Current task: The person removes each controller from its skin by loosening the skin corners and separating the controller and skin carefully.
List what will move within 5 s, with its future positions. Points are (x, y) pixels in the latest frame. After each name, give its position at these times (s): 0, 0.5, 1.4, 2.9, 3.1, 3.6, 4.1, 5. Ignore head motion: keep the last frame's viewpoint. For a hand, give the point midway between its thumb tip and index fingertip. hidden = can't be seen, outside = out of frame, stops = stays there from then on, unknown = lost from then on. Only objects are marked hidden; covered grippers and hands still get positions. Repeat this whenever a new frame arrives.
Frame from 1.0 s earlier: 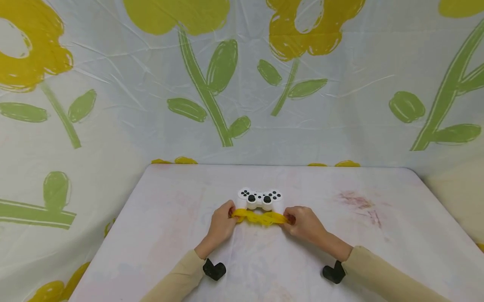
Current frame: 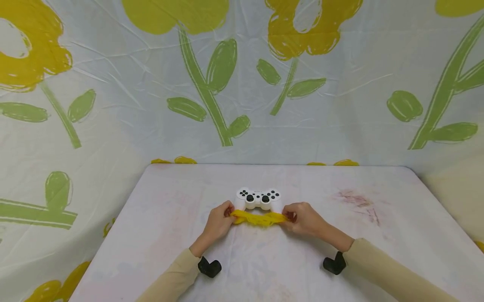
left hand: (242, 215) (242, 216) (249, 218) (249, 219) (249, 219) (253, 217) (255, 217) (254, 213)
right hand: (291, 222) (292, 223) (292, 227) (289, 222) (290, 222) (293, 219) (294, 213) (291, 208)

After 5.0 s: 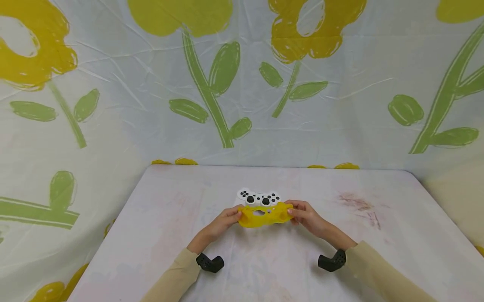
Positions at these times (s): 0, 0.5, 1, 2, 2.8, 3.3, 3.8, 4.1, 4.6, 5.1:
yellow silicone controller skin: (265, 216) (264, 212) (265, 212) (266, 217) (267, 221) (267, 223) (267, 222) (267, 221) (279, 223) (300, 215)
left hand: (255, 215) (255, 211) (255, 209) (255, 209) (257, 217) (256, 215) (252, 214) (252, 222) (264, 220) (284, 215)
right hand: (292, 210) (291, 207) (291, 208) (293, 211) (293, 219) (291, 214) (295, 214) (299, 221) (310, 219) (330, 211)

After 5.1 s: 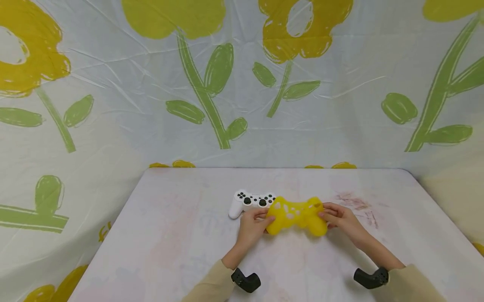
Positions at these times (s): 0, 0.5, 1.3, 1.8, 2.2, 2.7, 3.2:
yellow silicone controller skin: (296, 215) (308, 210) (312, 207) (313, 210) (314, 211) (314, 211) hidden
left hand: (281, 214) (292, 211) (297, 207) stops
right hand: (326, 210) (338, 206) (340, 201) (341, 205) stops

